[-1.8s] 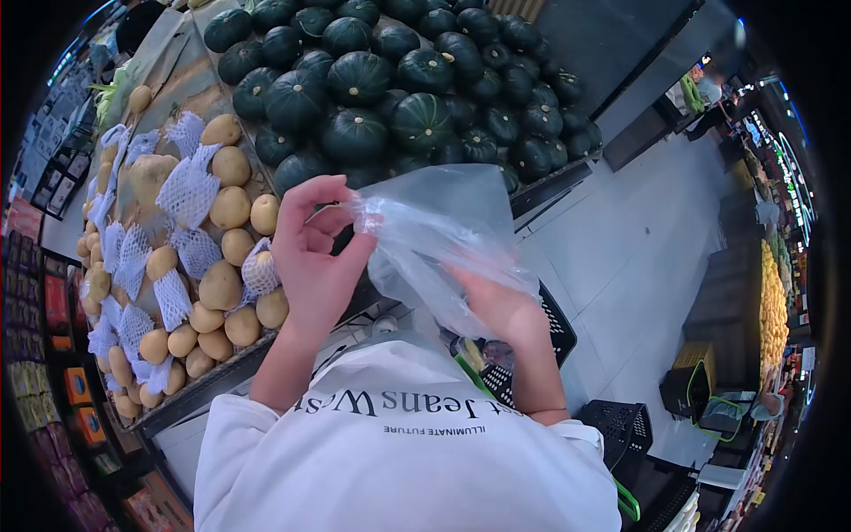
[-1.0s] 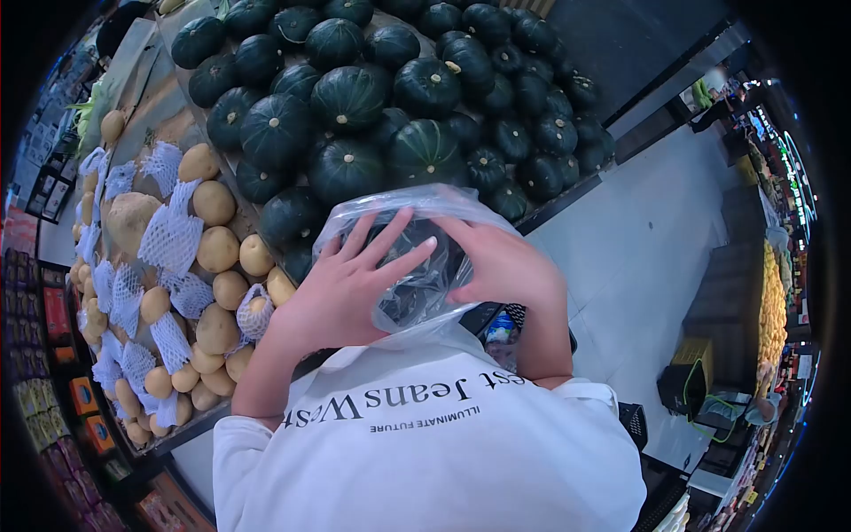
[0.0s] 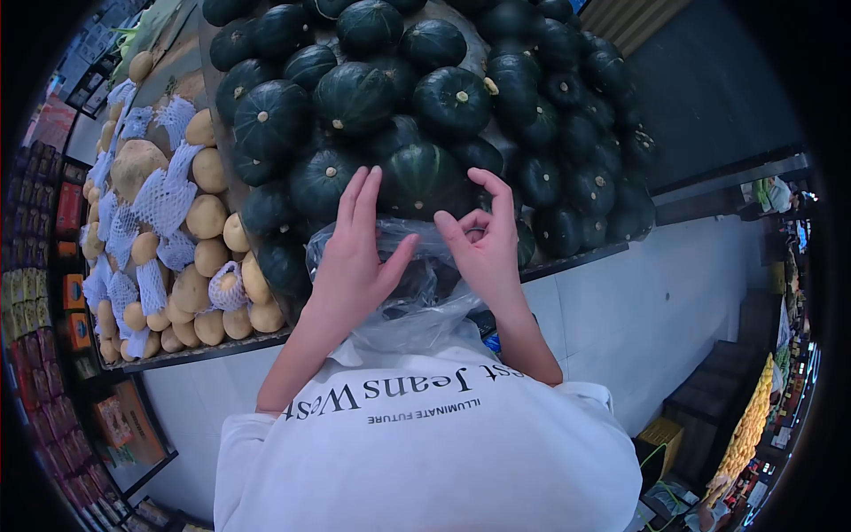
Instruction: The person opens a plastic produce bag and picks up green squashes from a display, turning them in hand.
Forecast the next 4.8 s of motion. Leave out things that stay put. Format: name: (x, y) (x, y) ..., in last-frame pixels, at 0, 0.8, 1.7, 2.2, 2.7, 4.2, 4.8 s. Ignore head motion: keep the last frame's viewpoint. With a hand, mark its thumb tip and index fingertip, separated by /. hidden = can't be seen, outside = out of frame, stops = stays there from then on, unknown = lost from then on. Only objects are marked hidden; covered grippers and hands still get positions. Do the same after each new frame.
green squash with pale stripes: (420, 180) (425, 191) (425, 198) stops
left hand: (403, 239)/(377, 173) (432, 223)/(369, 154) (445, 241)/(400, 157) (449, 244)/(412, 163) (447, 241)/(410, 163) (418, 209)/(394, 157) (431, 220)/(404, 157)
right hand: (440, 220)/(466, 179) (438, 228)/(461, 161) (444, 233)/(452, 144) (438, 189)/(441, 157) (421, 205)/(435, 157) (443, 204)/(437, 152) (433, 196)/(434, 156)

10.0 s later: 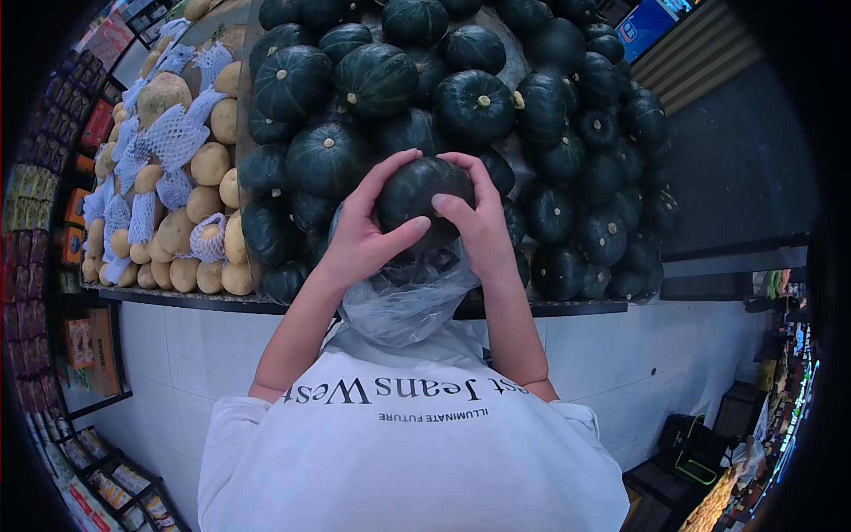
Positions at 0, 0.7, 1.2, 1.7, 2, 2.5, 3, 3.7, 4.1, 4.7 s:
right hand: (433, 197)/(441, 161) (434, 195)/(440, 161) (435, 196)/(441, 161) (446, 173)/(439, 160) (465, 175)/(433, 153) (460, 190)/(432, 152) (455, 194)/(429, 160) (458, 195)/(433, 157) (460, 164)/(431, 159) (433, 201)/(435, 162)

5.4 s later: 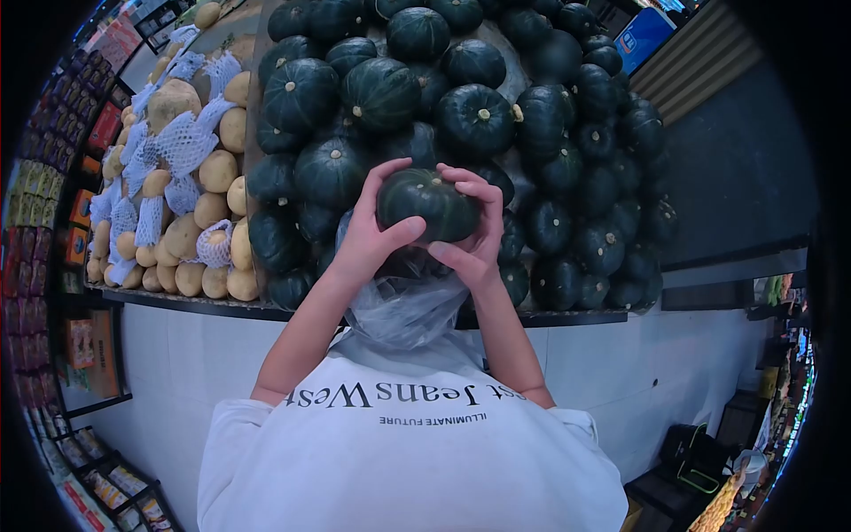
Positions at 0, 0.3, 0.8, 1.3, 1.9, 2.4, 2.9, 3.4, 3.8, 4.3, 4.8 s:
green squash with pale stripes: (427, 206) (421, 205) (419, 210) (419, 209) (417, 207) (417, 206) (433, 189) (438, 187) (442, 188) (441, 214) (527, 235)
left hand: (423, 226)/(407, 159) (414, 223)/(403, 159) (421, 226)/(406, 163) (427, 231)/(407, 164) (423, 228)/(403, 159) (420, 222)/(402, 157) (424, 229)/(393, 148) (394, 196)/(390, 173) (402, 190)/(400, 182) (425, 209)/(420, 167) (528, 257)/(520, 194)
right hand: (428, 253)/(459, 186) (446, 229)/(445, 177) (466, 221)/(441, 173) (454, 229)/(437, 174) (458, 233)/(442, 164) (465, 233)/(445, 157) (490, 207)/(471, 148) (493, 209)/(460, 164) (507, 189)/(449, 180) (449, 268)/(478, 193) (504, 266)/(551, 234)

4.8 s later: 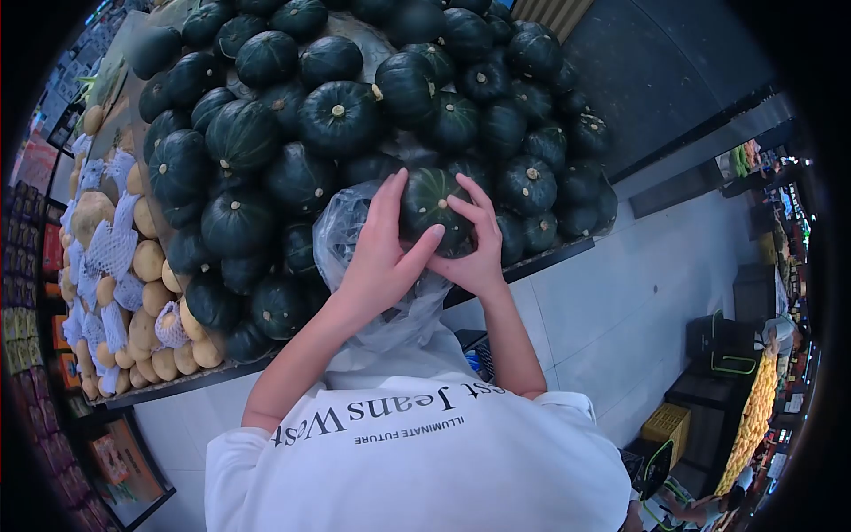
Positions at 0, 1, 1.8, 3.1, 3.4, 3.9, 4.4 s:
green squash with pale stripes: (432, 207) (479, 86) stops
dark green round squash: (475, 177) (475, 177) (475, 177) (475, 177) (456, 182) (449, 187) (455, 178)
left hand: (432, 231)/(401, 172) (492, 123)/(455, 75) (486, 122)/(455, 81) (444, 227)/(445, 169) (446, 222)/(438, 159) (442, 227)/(436, 165) (445, 206)/(452, 153)
right hand: (419, 248)/(450, 198) (467, 112)/(495, 74) (466, 110)/(485, 73) (457, 214)/(459, 162) (458, 203)/(453, 154) (450, 216)/(446, 158) (445, 193)/(453, 154)

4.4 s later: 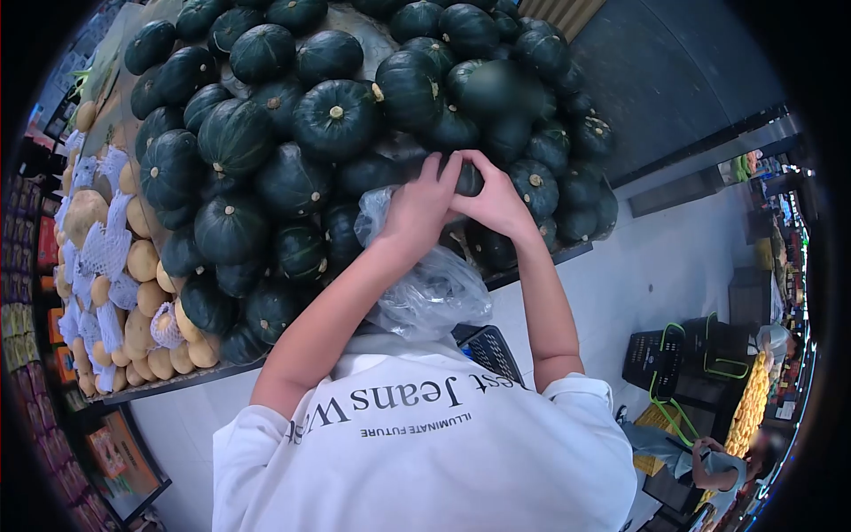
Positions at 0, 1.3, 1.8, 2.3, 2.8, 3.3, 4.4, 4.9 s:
dark green round squash: (456, 182) (323, 227) (330, 229) (315, 226) (319, 226) (319, 227) (323, 237) (314, 242)
left hand: (444, 211)/(453, 157) (280, 214)/(301, 203) (310, 255)/(301, 202) (316, 251)/(287, 201) (321, 254)/(289, 201) (321, 255)/(289, 199) (342, 281)/(284, 190) (342, 293)/(259, 190)
right hand: (445, 199)/(455, 158) (331, 167)/(326, 150) (369, 149)/(350, 152) (320, 223)/(323, 170) (332, 216)/(329, 171) (335, 225)/(329, 174) (366, 271)/(342, 205) (356, 237)/(340, 162)

